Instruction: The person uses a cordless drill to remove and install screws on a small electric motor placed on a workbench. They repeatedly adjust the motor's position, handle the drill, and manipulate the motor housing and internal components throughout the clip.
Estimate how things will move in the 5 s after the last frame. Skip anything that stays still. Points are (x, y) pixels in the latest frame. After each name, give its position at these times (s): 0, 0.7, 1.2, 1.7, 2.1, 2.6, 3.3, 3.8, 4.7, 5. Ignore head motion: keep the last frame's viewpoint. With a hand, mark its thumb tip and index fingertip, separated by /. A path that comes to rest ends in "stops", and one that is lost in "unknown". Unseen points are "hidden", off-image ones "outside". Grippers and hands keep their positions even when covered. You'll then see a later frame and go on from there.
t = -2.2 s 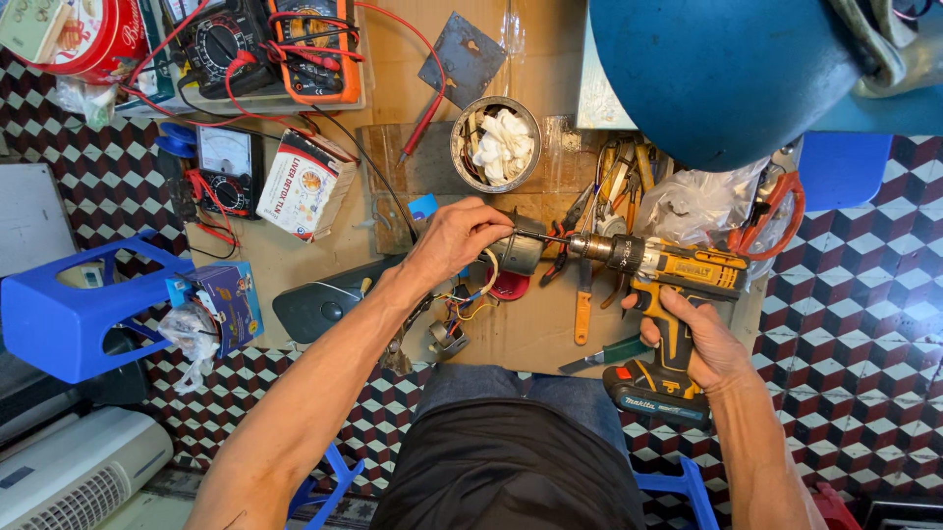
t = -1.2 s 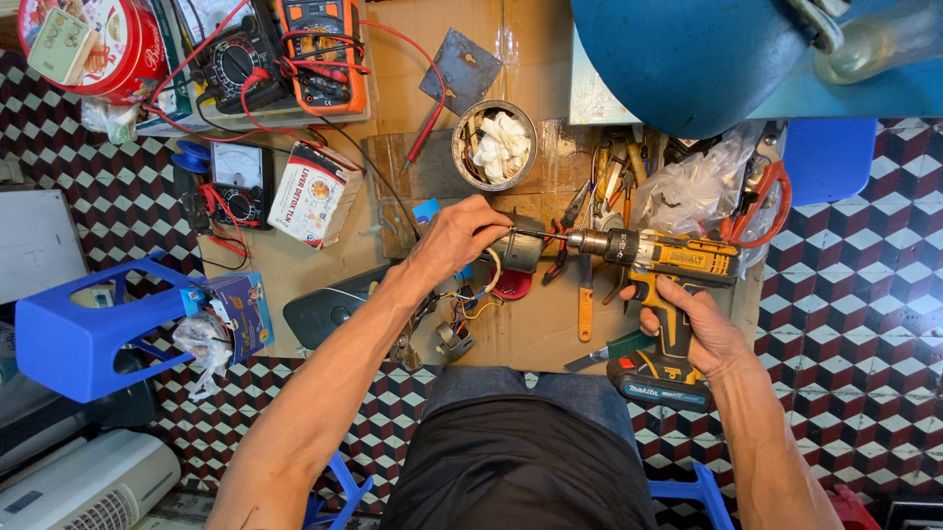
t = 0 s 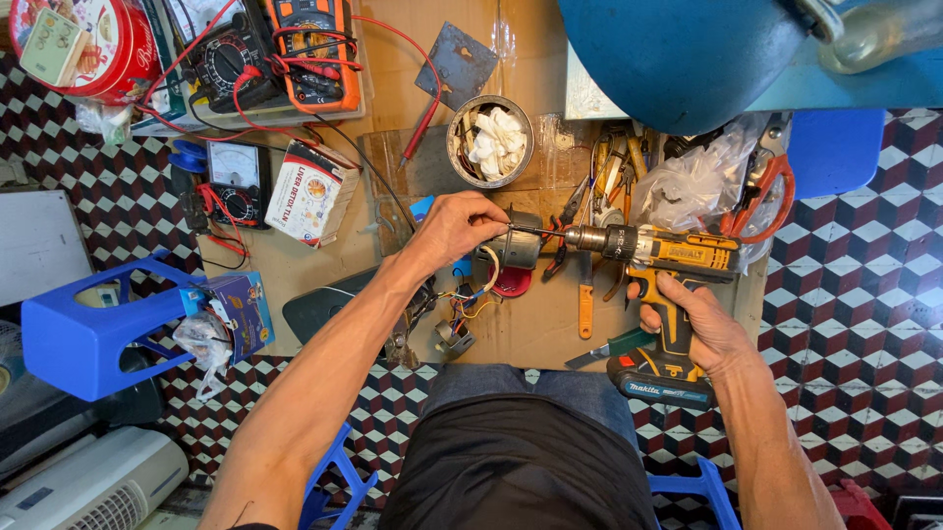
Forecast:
yellow and black cordless drill: (670, 280) (671, 279) (668, 278) (663, 278) (655, 277) (650, 278) (682, 314) (673, 286) stops
left hand: (502, 229)/(502, 221) (502, 228)/(504, 219) (508, 240)/(503, 219) (507, 237)/(502, 223) (504, 237)/(499, 221) (498, 234)/(492, 218) (512, 320)/(512, 303) (503, 289)/(490, 264) (524, 256)/(515, 250) (523, 258)/(516, 249)
right hand: (663, 275)/(641, 271) (663, 275)/(642, 269) (659, 275)/(634, 270) (651, 278)/(631, 269) (643, 279)/(626, 274) (641, 275)/(622, 265) (671, 317)/(658, 308) (657, 295)/(675, 295) (563, 335)/(570, 321) (533, 307)/(540, 294)

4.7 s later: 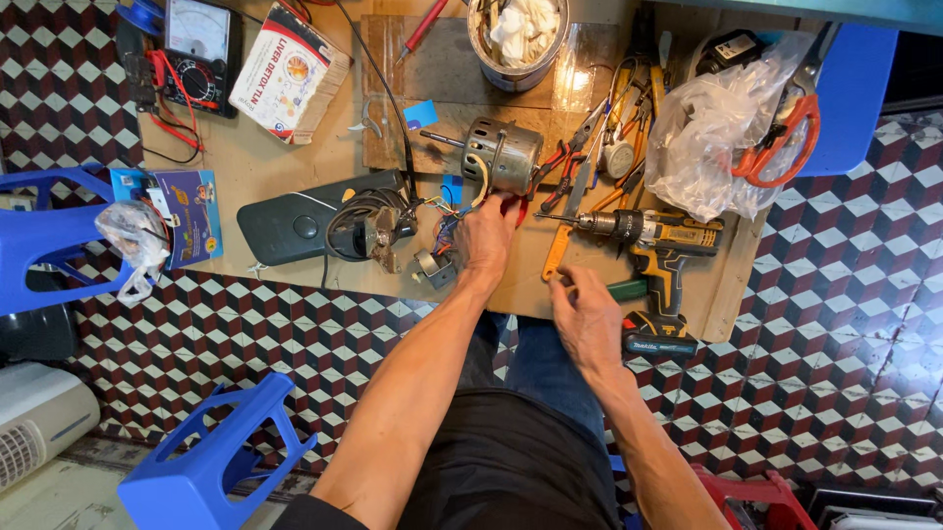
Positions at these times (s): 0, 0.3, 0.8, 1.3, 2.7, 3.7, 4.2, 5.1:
small grey electric motor: (502, 156) (502, 156) (502, 156) (502, 156) (502, 156) (501, 153) (504, 157) (513, 127)
left hand: (521, 198)/(511, 193) (520, 200)/(513, 191) (523, 223)/(517, 217) (483, 294)/(481, 290) (460, 262)/(464, 262) (443, 101)/(438, 117) (454, 128)/(469, 151) (492, 133)/(486, 147)
right hand: (554, 281)/(563, 268) (524, 252)/(532, 240) (530, 233)/(532, 225) (507, 215)/(514, 208) (506, 201)/(513, 202) (557, 113)/(553, 119) (533, 108)/(537, 122) (558, 145)/(559, 141)

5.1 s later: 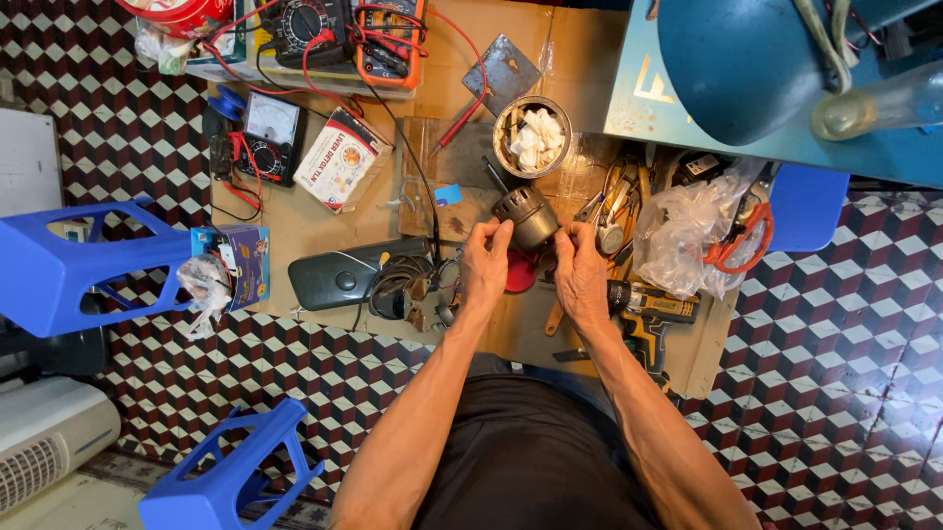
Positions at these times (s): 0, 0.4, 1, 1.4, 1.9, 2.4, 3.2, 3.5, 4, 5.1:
left hand: (508, 220)/(503, 227) (504, 210)/(505, 211) (514, 228)/(518, 229) (534, 210)/(533, 212) (539, 211)/(534, 213) (541, 213)/(534, 217) (531, 221)/(537, 217) (531, 224)/(536, 216) stops
right hand: (563, 233)/(564, 228) (574, 232)/(569, 231) (576, 253)/(571, 248) (552, 218)/(556, 216) (550, 220)/(551, 218) (548, 223)/(545, 222) stops

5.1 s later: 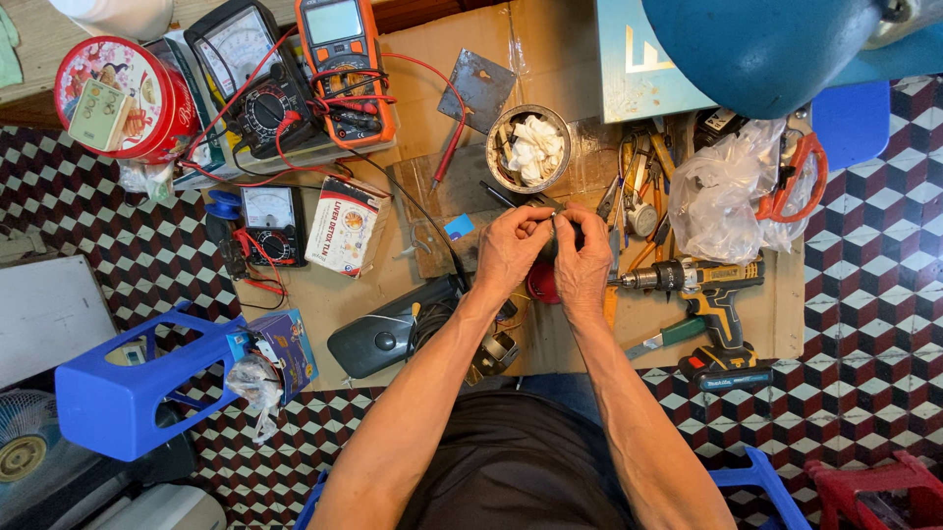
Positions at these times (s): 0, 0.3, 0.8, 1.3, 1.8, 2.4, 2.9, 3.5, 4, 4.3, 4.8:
yellow and black cordless drill: (709, 291) (709, 291) (709, 291) (709, 291) (709, 291) (709, 291) (709, 291) (709, 291) (708, 292) (698, 280) (733, 316)
right hand: (561, 220)/(565, 216) (561, 220)/(564, 217) (561, 220)/(566, 216) (561, 219)/(565, 217) (561, 221)/(566, 217) (561, 219)/(566, 218) (561, 218)/(566, 216) (581, 220)/(584, 210) (709, 311)/(738, 290) (696, 314)/(734, 284) (716, 364)/(733, 344)

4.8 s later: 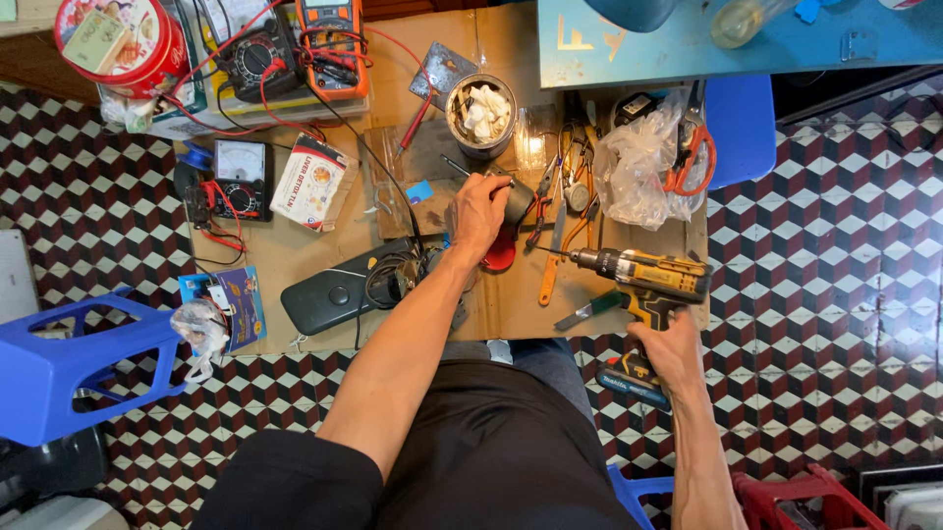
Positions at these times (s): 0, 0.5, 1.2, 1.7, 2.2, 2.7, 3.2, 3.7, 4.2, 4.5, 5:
yellow and black cordless drill: (648, 291) (636, 308) (607, 304) stops
small metal screw: (510, 183) (517, 189) (509, 201) stops
left hand: (507, 187)/(507, 178) (513, 194)/(513, 183) (505, 208)/(505, 198) stops
right hand: (632, 325)/(647, 311) (634, 316)/(633, 292) (594, 309)/(589, 291) stops

